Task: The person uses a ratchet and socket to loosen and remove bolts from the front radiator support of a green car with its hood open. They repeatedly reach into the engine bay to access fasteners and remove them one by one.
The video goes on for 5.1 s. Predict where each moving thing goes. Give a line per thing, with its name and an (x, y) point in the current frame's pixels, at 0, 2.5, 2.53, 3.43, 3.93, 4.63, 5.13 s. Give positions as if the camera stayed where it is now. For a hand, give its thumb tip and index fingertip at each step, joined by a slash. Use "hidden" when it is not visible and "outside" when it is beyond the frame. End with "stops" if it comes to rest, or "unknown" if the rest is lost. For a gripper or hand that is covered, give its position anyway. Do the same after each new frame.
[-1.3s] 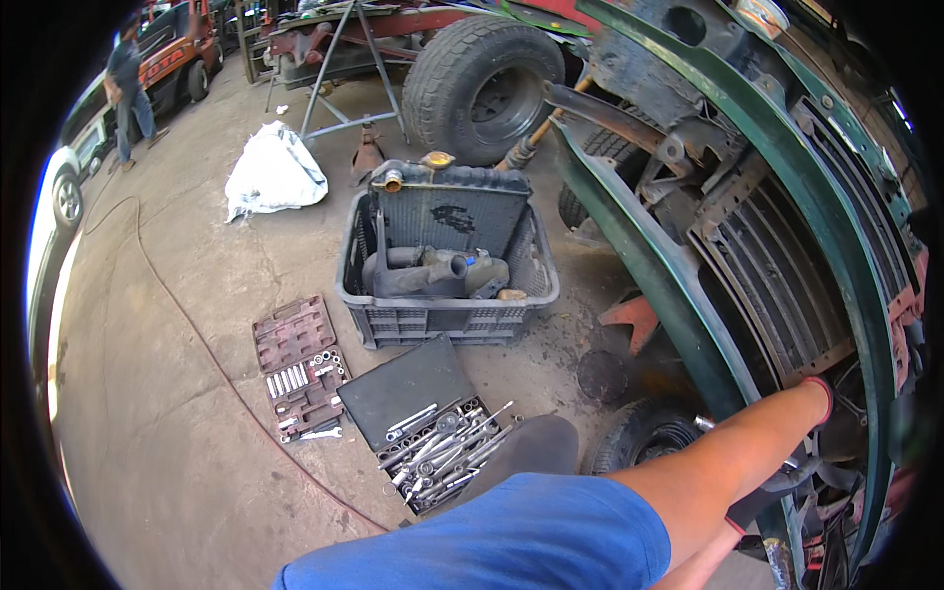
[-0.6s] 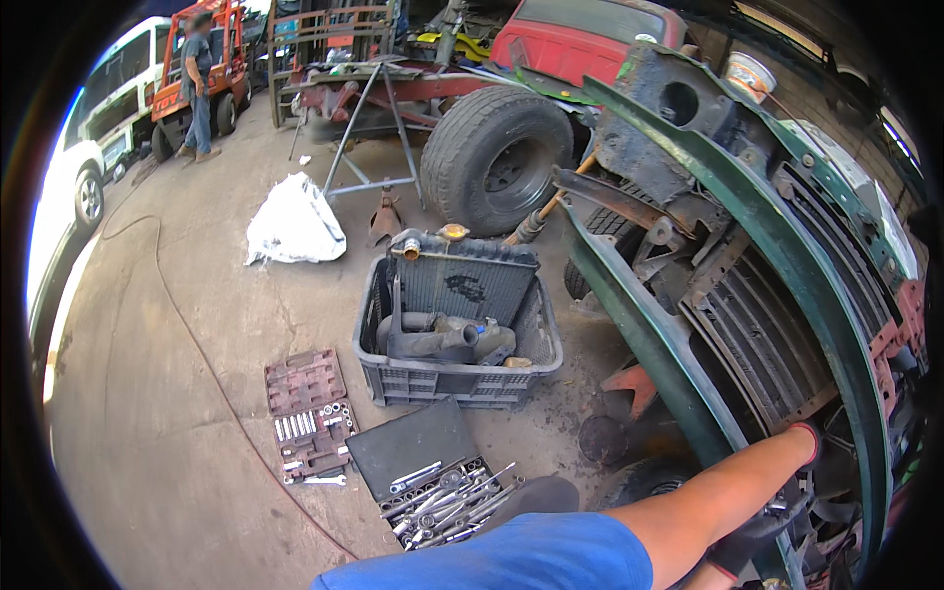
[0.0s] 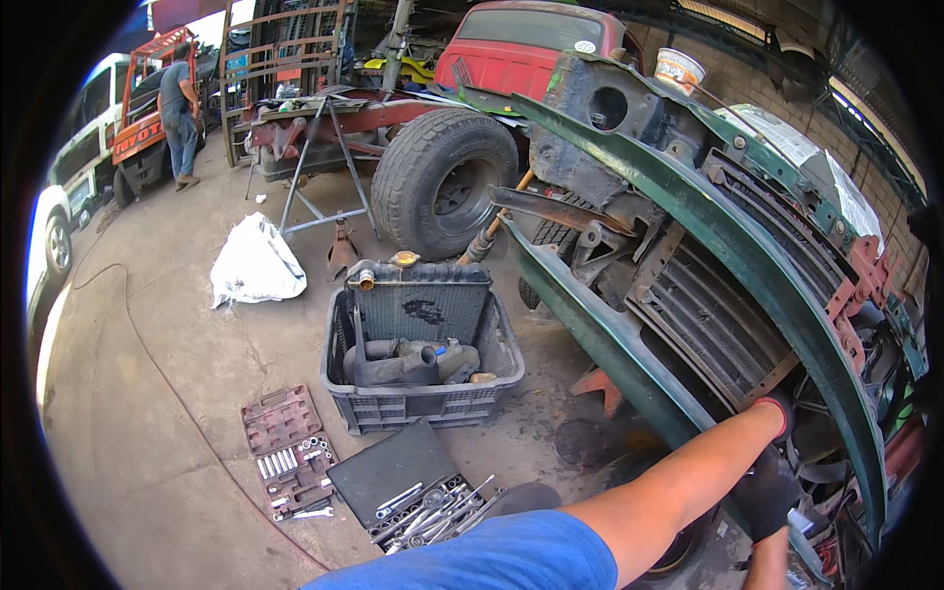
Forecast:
chrome ratchet wrench with socket: (797, 519) (786, 463) (785, 466) (769, 482) (741, 478) (691, 468) (756, 484)
left hand: (776, 432)/(777, 421) (758, 411)/(748, 402) (757, 411)/(747, 402) (759, 407)/(747, 401) (764, 405)/(751, 398) (761, 400)/(750, 395) (757, 403)/(742, 396)
right hand: (737, 462)/(752, 441) (715, 462)/(722, 446) (714, 462)/(722, 446) (712, 461)/(723, 448) (716, 444)/(720, 445) (766, 430)/(737, 431) (711, 454)/(719, 443)

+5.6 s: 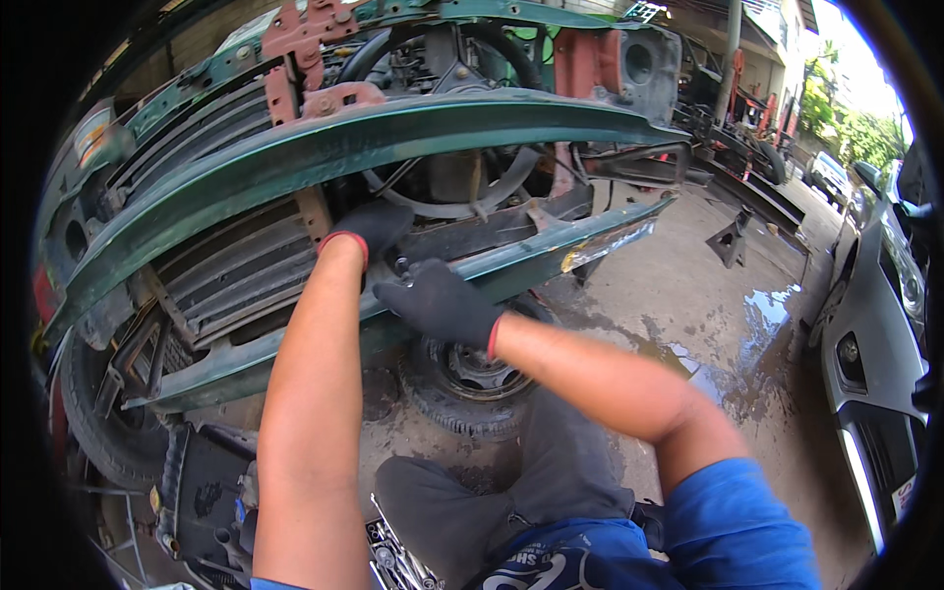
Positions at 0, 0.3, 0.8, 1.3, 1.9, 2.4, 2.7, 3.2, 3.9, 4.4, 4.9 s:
chrome ratchet wrench with socket: (476, 247) (480, 236) (440, 347) (471, 309) (506, 267) (400, 347) (425, 345) (453, 326) (479, 217) (391, 350) (478, 231)
left hand: (406, 217)/(396, 223) (407, 218)/(401, 227) (408, 216)/(404, 226) (399, 216)/(388, 227) (401, 220)/(393, 229) (413, 215)/(408, 224) (411, 216)/(407, 229) (414, 216)/(409, 228) (418, 225)/(412, 234) (409, 215)/(400, 226) (404, 218)/(397, 229)
right hand: (380, 309)/(386, 293) (404, 318)/(411, 289) (394, 264)/(398, 287) (374, 277)/(392, 285) (399, 305)/(402, 291) (441, 247)/(403, 268) (395, 266)/(393, 277) (397, 257)/(394, 275) (415, 306)/(421, 287) (406, 255)/(388, 280) (386, 301)/(394, 282)

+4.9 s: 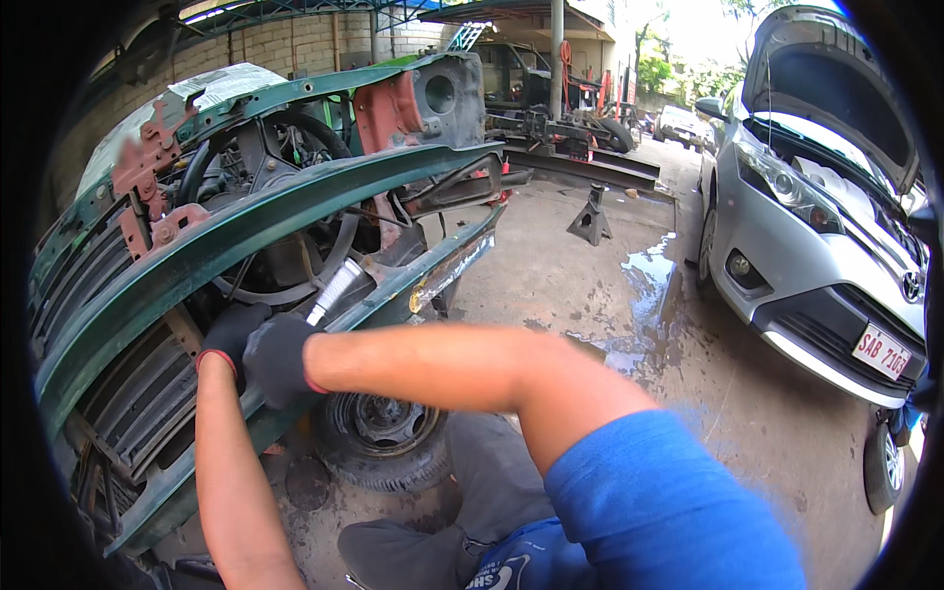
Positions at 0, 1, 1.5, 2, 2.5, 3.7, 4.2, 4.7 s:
chrome ratchet wrench with socket: (323, 304) (342, 416) (305, 416) (269, 415) (309, 292) (277, 408) (319, 286) (350, 402)
left hand: (264, 311)/(263, 323) (269, 317)/(261, 321) (267, 308)/(268, 319) (265, 308)/(262, 315) (270, 308)/(269, 317) (278, 304)/(275, 312) (281, 299)/(279, 309) (275, 295)/(278, 303)
right hand: (267, 391)/(269, 372) (269, 359)/(271, 369) (283, 387)/(287, 373) (284, 335)/(270, 360) (290, 388)/(282, 375) (264, 344)/(267, 376) (293, 379)/(291, 366) (265, 368)/(278, 365)

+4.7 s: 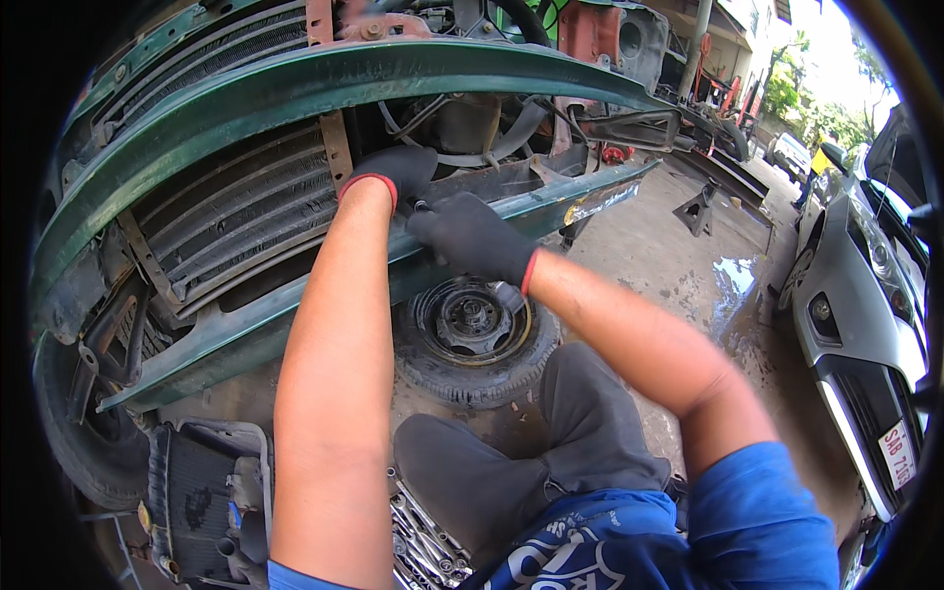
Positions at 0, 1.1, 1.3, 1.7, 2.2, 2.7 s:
chrome ratchet wrench with socket: (499, 286) (506, 182) (436, 294) (478, 264) (526, 231) (516, 241)
left hand: (428, 158)/(420, 171) (422, 159)/(411, 175) (422, 159)/(408, 180) (419, 160)/(408, 177) (418, 164)/(406, 181) (402, 170)/(389, 182)
right hand: (412, 222)/(423, 225) (425, 248)/(420, 236) (429, 203)/(416, 213) (415, 247)/(425, 244) (419, 255)/(435, 229) (420, 257)/(435, 237)

